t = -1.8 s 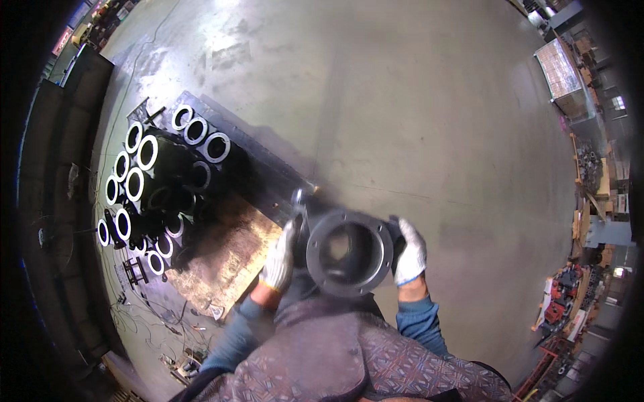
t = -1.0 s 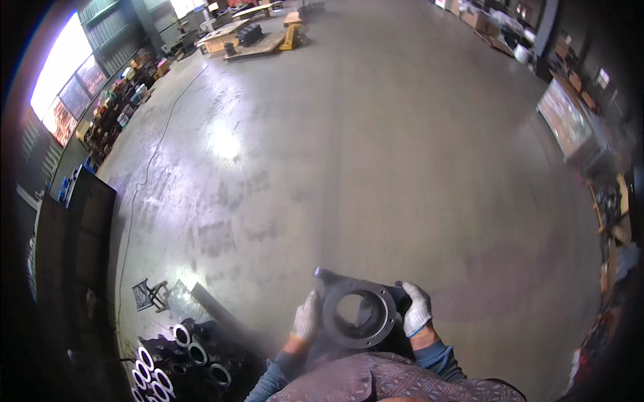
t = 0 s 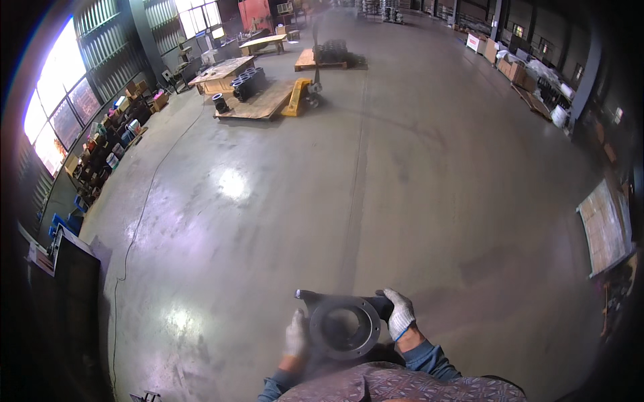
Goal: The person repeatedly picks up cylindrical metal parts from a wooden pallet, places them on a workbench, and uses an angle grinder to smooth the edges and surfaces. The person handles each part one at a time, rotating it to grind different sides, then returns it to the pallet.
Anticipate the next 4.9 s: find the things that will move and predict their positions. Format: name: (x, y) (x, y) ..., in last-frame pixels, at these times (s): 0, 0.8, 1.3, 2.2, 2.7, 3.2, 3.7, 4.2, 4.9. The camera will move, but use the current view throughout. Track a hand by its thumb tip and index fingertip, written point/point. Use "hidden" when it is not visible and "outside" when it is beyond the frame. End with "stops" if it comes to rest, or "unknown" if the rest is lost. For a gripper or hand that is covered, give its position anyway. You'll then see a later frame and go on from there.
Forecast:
dark cylindrical flanged metal housing: (344, 326) (361, 93) (354, 52) (329, 31) (304, 29) (277, 31) (256, 34) (240, 37) (225, 50)
left hand: (299, 312)/(311, 323) (340, 108)/(341, 115) (339, 65)/(339, 65) (320, 37)/(321, 41) (299, 36)/(297, 36) (272, 38)/(270, 40) (253, 40)/(251, 41) (237, 43)/(236, 45) (224, 57)/(225, 60)
right hand: (390, 291)/(379, 292) (384, 93)/(379, 96) (371, 54)/(367, 56) (338, 32)/(335, 33) (308, 28)/(307, 30) (280, 32)/(279, 34) (259, 33)/(259, 36) (241, 38)/(240, 40) (220, 53)/(221, 54)

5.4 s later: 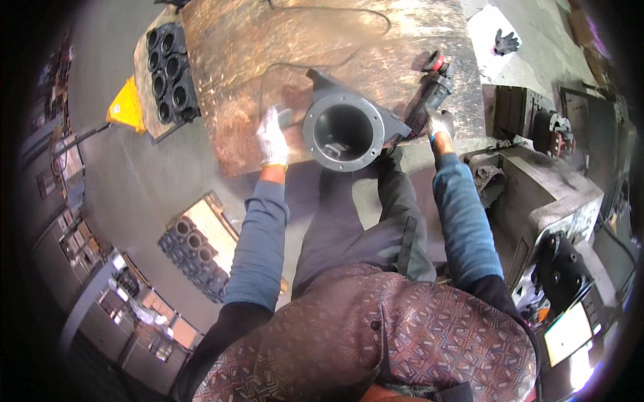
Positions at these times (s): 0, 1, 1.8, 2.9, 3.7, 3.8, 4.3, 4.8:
angle grinder with red wire brush: (431, 96) (418, 297) (376, 249) (363, 192) (341, 155) (338, 155) (324, 162) (315, 174)
left hand: (271, 113)/(282, 109) (364, 322)/(368, 299) (342, 283)/(337, 245) (345, 251)/(347, 217) (349, 214)/(347, 201) (347, 213)/(345, 202) (337, 218)/(331, 205) (324, 226)/(320, 221)
right hand: (426, 105)/(442, 114) (454, 301)/(453, 258) (392, 235)/(391, 218) (340, 197)/(359, 190) (318, 160)/(359, 150) (314, 160)/(357, 149) (298, 168)/(337, 158) (293, 185)/(321, 170)

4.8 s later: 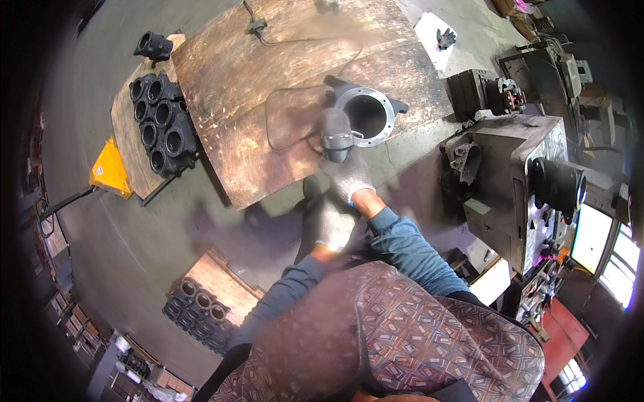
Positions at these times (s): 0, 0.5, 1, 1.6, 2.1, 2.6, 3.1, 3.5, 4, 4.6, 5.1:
angle grinder with red wire brush: (337, 156) (341, 168) (351, 172) (375, 161) (382, 148) (351, 171) (369, 151) (439, 170) (442, 121) (409, 90) (409, 100)
left hand: (354, 204)/(349, 202) (353, 219)/(346, 206) (354, 224)/(346, 209) (372, 215)/(367, 199) (379, 208)/(375, 189) (361, 225)/(351, 206) (369, 208)/(359, 190) (418, 214)/(411, 188) (449, 163)/(428, 146) (351, 196)/(348, 197) (338, 152)/(335, 153)
right hand: (325, 162)/(342, 150) (333, 177)/(353, 166) (343, 182)/(361, 170) (362, 167)/(374, 165) (369, 155)/(379, 158) (340, 177)/(362, 171) (353, 155)/(371, 148) (441, 160)/(434, 155) (433, 125)/(431, 127) (408, 95)/(403, 95) (403, 99)/(410, 103)

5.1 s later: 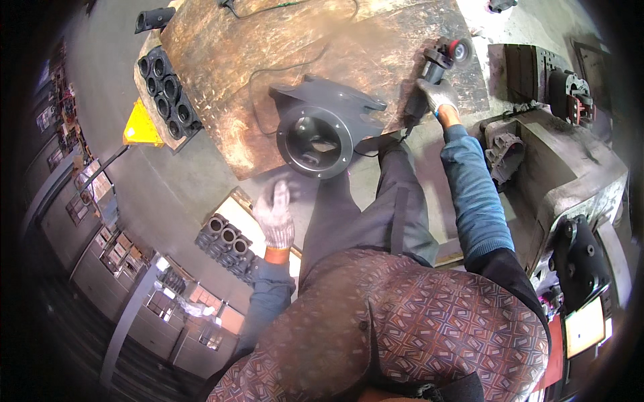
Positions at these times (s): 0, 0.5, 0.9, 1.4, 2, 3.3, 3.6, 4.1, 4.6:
dark cylindrical flanged metal housing: (319, 127) (322, 124) (321, 124) (323, 125) (318, 135) (297, 143) (301, 140) (306, 137) (309, 129)
angle grinder with red wire brush: (429, 81) (438, 83) (433, 79) (431, 64) (424, 63) (422, 68) stops
left hand: (284, 182)/(289, 176) (318, 124)/(320, 121) (322, 124)/(317, 121) (320, 126)/(310, 124) (306, 150)/(300, 145) (251, 158)/(255, 149) (251, 154)/(255, 147) (250, 153)/(254, 146) (249, 147)/(253, 140)
right hand: (418, 81)/(432, 83) (428, 85)/(440, 88) (417, 81)/(432, 83) (404, 72)/(429, 77) (390, 75)/(401, 71) (336, 123)/(338, 115) (333, 118)/(334, 114) (344, 136)/(338, 118) (345, 126)/(339, 111)

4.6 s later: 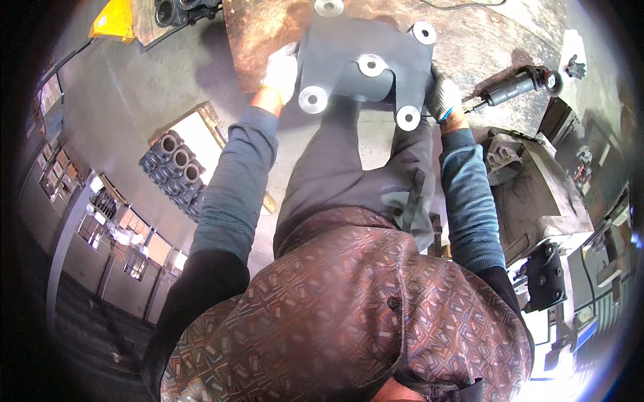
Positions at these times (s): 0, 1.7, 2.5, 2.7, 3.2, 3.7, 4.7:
dark cylindrical flanged metal housing: (366, 62) (373, 73) (463, 85) (462, 69) (455, 60) stops
angle grinder with red wire brush: (516, 86) (516, 86) (516, 86) (516, 86) (516, 86) (514, 78) (509, 168)
left hand: (301, 52)/(307, 46) (312, 52)/(319, 44) (411, 33)/(417, 31) (386, 18)/(395, 16) (323, 22)/(329, 16) (355, 124)/(356, 120) (476, 202)/(474, 168)
right hand: (426, 83)/(426, 65) (452, 79)/(437, 80) (524, 110)/(509, 107) (506, 74)/(488, 78) (509, 84)/(505, 78) (503, 67)/(508, 82) (511, 161)/(506, 156)

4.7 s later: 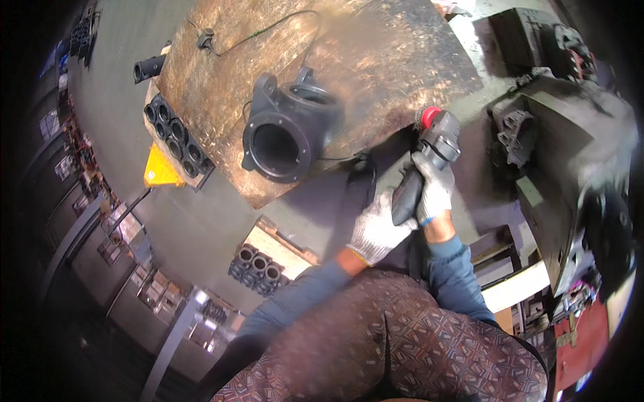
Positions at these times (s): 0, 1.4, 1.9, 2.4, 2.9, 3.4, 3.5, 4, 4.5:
angle grinder with red wire brush: (428, 161) (424, 142) (335, 179) (328, 153) (292, 150) (283, 165) (281, 165) (298, 196) (331, 195)
left hand: (415, 220)/(394, 189) (443, 203)/(410, 177) (367, 239)/(346, 204) (359, 215)/(334, 186) (333, 206)/(314, 189) (327, 212)/(313, 197) (327, 212)/(313, 200) (353, 236)/(336, 222) (381, 247)/(355, 224)
right hand: (421, 153)/(423, 150) (423, 123)/(412, 130) (308, 195)/(321, 178) (300, 165)/(315, 156) (271, 168)/(284, 152) (265, 188)/(275, 168) (265, 188)/(277, 169) (283, 220)/(298, 197) (315, 220)/(339, 195)

